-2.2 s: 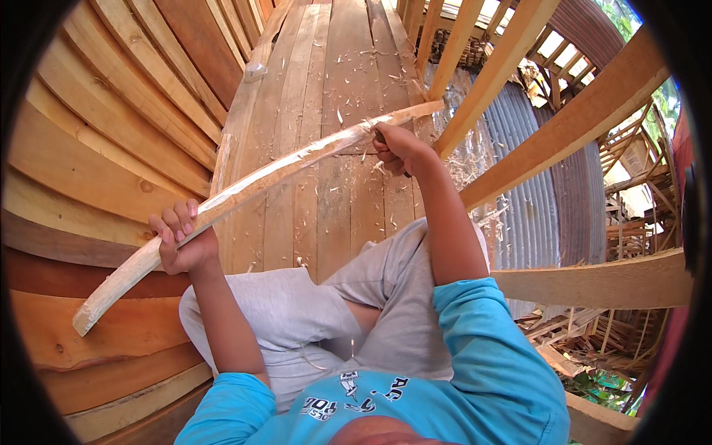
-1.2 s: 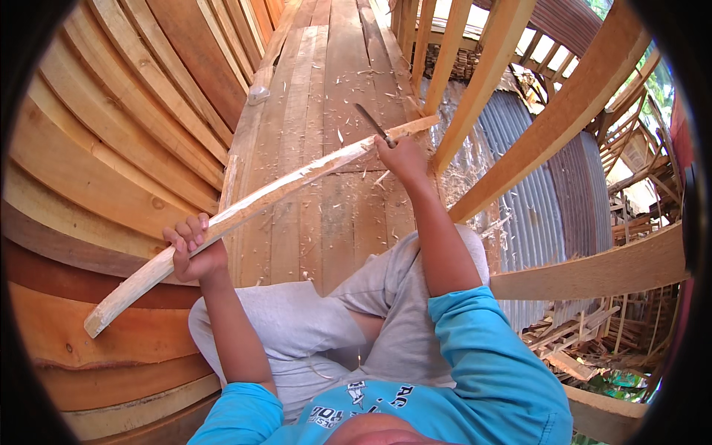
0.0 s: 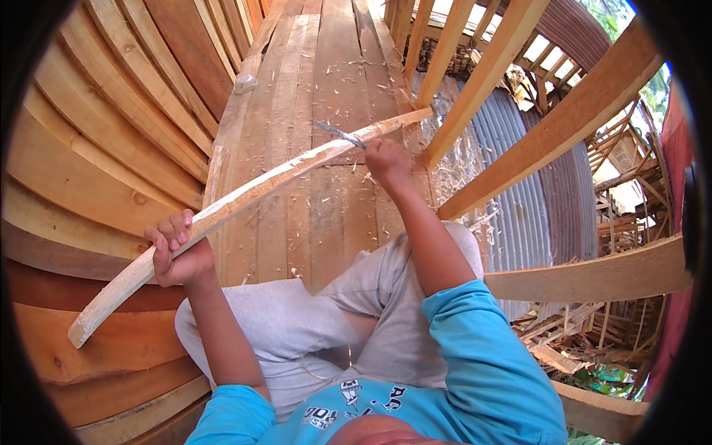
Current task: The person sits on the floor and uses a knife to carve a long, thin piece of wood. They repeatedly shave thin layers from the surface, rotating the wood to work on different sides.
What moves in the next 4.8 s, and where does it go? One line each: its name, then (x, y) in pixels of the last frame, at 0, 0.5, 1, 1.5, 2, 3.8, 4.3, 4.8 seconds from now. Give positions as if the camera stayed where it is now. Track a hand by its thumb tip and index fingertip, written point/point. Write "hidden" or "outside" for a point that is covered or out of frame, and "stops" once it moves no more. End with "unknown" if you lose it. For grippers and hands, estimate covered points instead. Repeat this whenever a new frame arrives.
long pale wooden stick: (255, 190) (239, 199) (253, 186) (257, 188) (247, 193) (237, 185) stops
carving knife: (354, 140) (375, 129) (384, 126) (389, 129) (361, 143) (323, 136) (372, 114) (358, 121)
right hand: (378, 140)/(380, 154) (384, 131)/(383, 151) (396, 133)/(396, 146) (398, 133)/(398, 145) (379, 143)/(383, 153) (345, 137)/(348, 154) (384, 125)/(381, 142) (379, 125)/(382, 140)

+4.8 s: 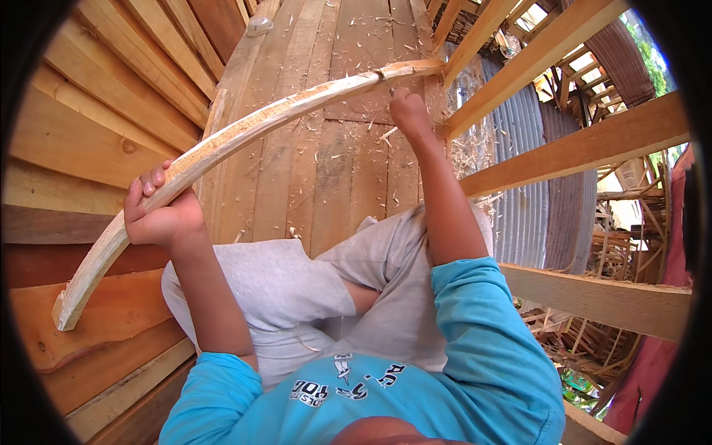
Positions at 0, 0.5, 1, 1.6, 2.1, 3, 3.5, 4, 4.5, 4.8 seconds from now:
long pale wooden stick: (238, 135) (231, 142) (229, 145) (232, 135) (230, 141) (226, 144) (230, 140) (233, 135) stops
carving knife: (382, 77) (369, 65) (390, 75) (324, 91) (341, 83) (322, 91) (328, 89) (352, 79) (334, 91) (303, 103)
left hand: (137, 183)/(143, 198) (122, 188)/(132, 206) (129, 224)/(126, 200) (120, 193)/(133, 208) (127, 211)/(135, 220) (128, 212)/(138, 222) (127, 209)/(137, 219) (139, 183)/(150, 194) stops
right hand: (405, 85)/(403, 101) (370, 75)/(373, 107) (375, 77)/(373, 102) (359, 88)/(359, 113) (374, 86)/(375, 107) (360, 93)/(362, 111) (366, 87)/(367, 108) (380, 84)/(381, 101) (363, 90)/(365, 107) (345, 96)/(349, 117)

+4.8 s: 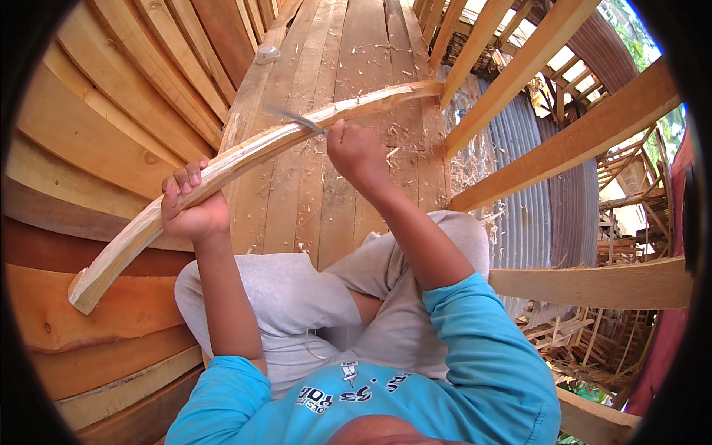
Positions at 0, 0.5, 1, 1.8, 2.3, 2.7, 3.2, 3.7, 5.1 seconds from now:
long pale wooden stick: (254, 150) (252, 151) (256, 148) (255, 155) (250, 160) (250, 158) (251, 160) (249, 159) (243, 163)
carving knife: (313, 126) (326, 113) (328, 116) (350, 113) (334, 118) (346, 118) (330, 124) (326, 127) (327, 133)
left hand: (168, 183)/(177, 197) (166, 184)/(175, 199) (161, 199)/(166, 208) (159, 210)/(163, 219) (158, 217)/(161, 223) stops
right hand: (350, 119)/(354, 139) (367, 108)/(367, 126) (354, 111)/(357, 133) (381, 111)/(381, 132) (373, 117)/(374, 138) (374, 119)/(375, 139) (367, 119)/(370, 139) (361, 122)/(363, 142) (366, 124)/(368, 146)

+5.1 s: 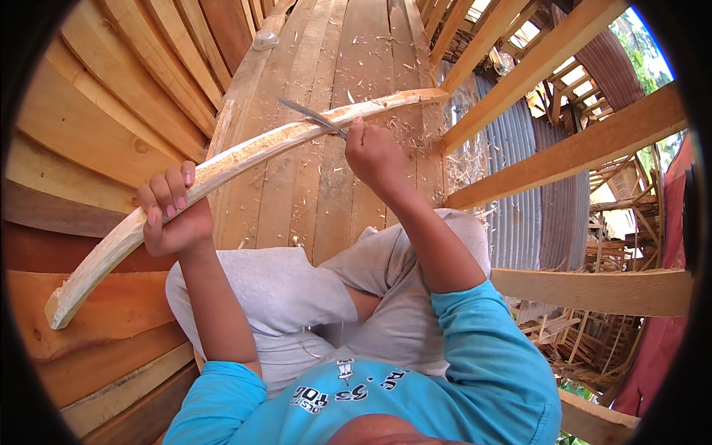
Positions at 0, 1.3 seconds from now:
carving knife: (330, 125) (365, 107)
right hand: (372, 118)/(372, 140) (387, 114)/(381, 135)

